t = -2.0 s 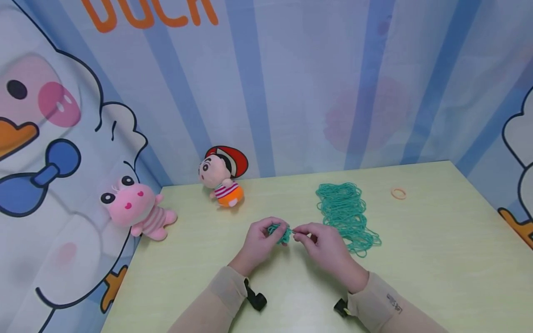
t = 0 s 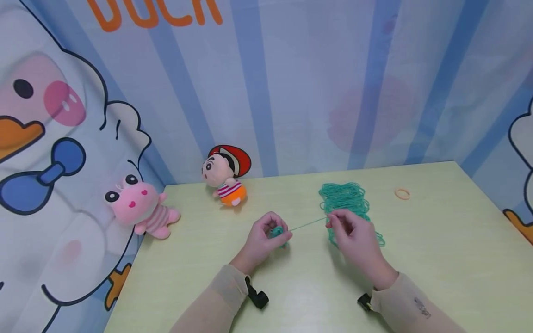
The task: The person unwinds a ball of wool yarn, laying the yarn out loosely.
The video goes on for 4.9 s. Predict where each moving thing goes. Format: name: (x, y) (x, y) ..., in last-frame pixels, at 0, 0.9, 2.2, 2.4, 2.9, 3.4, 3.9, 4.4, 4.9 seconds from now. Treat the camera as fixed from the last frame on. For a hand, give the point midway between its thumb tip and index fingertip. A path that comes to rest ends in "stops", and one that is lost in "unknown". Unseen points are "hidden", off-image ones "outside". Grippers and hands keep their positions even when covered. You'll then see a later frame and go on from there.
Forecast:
small green yarn ball: (277, 232) (272, 226) (266, 228) (258, 225) (263, 224) (274, 231) (280, 232) (297, 240) (299, 241)
left hand: (284, 226) (279, 221) (278, 223) (268, 217) (273, 213) (273, 206) (280, 212) (291, 225) (293, 230)
right hand: (322, 214) (323, 223) (351, 217) (356, 220) (362, 228) (305, 225) (289, 226) (296, 222) (298, 222)

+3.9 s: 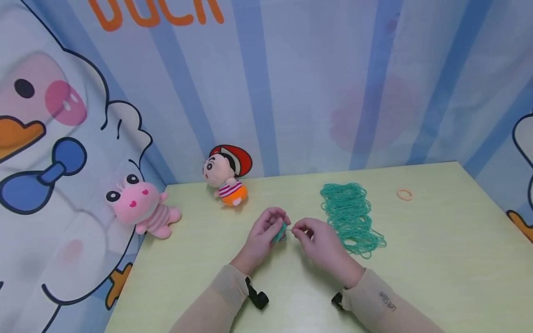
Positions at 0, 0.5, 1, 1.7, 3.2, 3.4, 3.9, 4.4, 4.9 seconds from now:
small green yarn ball: (281, 232) (298, 240) (300, 242) (294, 228) (279, 218) (275, 222) (277, 233) (293, 238) (291, 234)
left hand: (281, 213) (292, 225) (294, 230) (289, 217) (280, 212) (281, 212) (281, 228) (293, 229) (293, 228)
right hand: (290, 227) (297, 223) (299, 222) (309, 217) (305, 219) (315, 217) (350, 212) (360, 211) (360, 227)

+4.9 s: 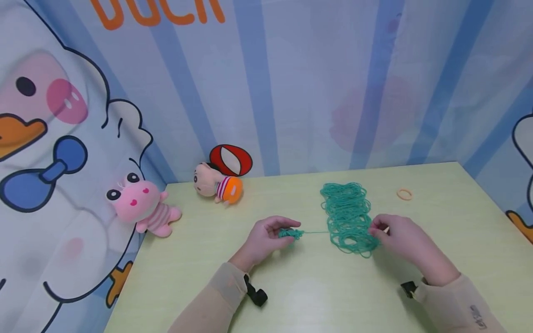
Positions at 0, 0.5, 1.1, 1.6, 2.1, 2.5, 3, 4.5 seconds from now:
small green yarn ball: (291, 233) (286, 230) (290, 243) (286, 233) (287, 237) (280, 232) (273, 229) (279, 224)
left hand: (293, 227) (291, 224) (292, 227) (294, 227) (289, 226) (281, 218) stops
right hand: (360, 226) (304, 228) (297, 228) (296, 228) (297, 226) (311, 221) (349, 215) (297, 227)

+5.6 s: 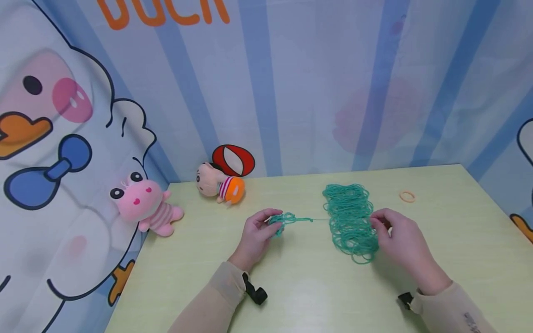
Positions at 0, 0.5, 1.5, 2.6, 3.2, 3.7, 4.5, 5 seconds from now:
small green yarn ball: (281, 221) (271, 225) (266, 222) (270, 233) (268, 230) (266, 229) (269, 229) (270, 227)
left hand: (281, 214) (276, 213) (279, 214) (273, 212) (269, 208) (269, 209) (280, 215) (280, 217)
right hand: (362, 217) (375, 215) (382, 211) (308, 232) (338, 226) (365, 230) (291, 218) (305, 211)

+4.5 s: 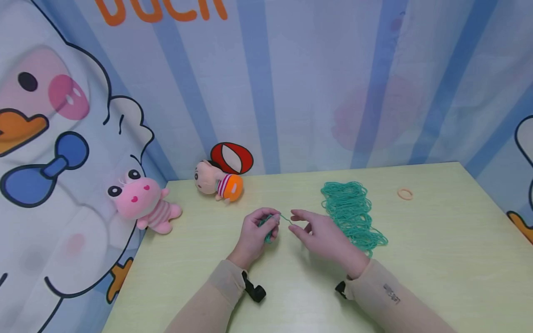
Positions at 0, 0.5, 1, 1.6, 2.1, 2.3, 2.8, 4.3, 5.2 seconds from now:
small green yarn ball: (267, 227) (269, 224) (268, 222) (261, 218) stops
pile of loose green yarn: (350, 214) (350, 214) (350, 214) (350, 214) (350, 214) (346, 218) (346, 213) (344, 203) (344, 203)
right hand: (290, 216) (303, 209) (341, 208) (366, 225) (354, 225) (342, 237) (342, 231) (304, 209) (365, 221)

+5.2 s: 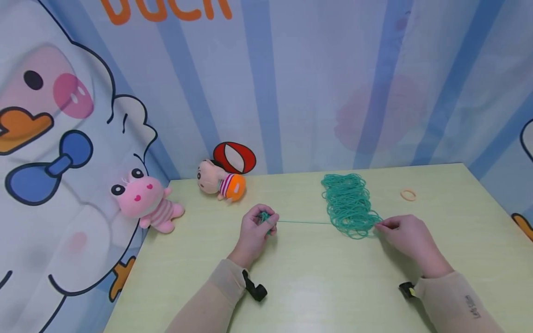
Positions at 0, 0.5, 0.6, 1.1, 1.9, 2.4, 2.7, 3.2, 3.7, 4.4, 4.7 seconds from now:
right hand: (368, 222) (363, 225) (357, 221) (287, 223) (349, 211) (374, 221) (368, 227) (318, 221) (287, 219) (332, 209) (348, 211)

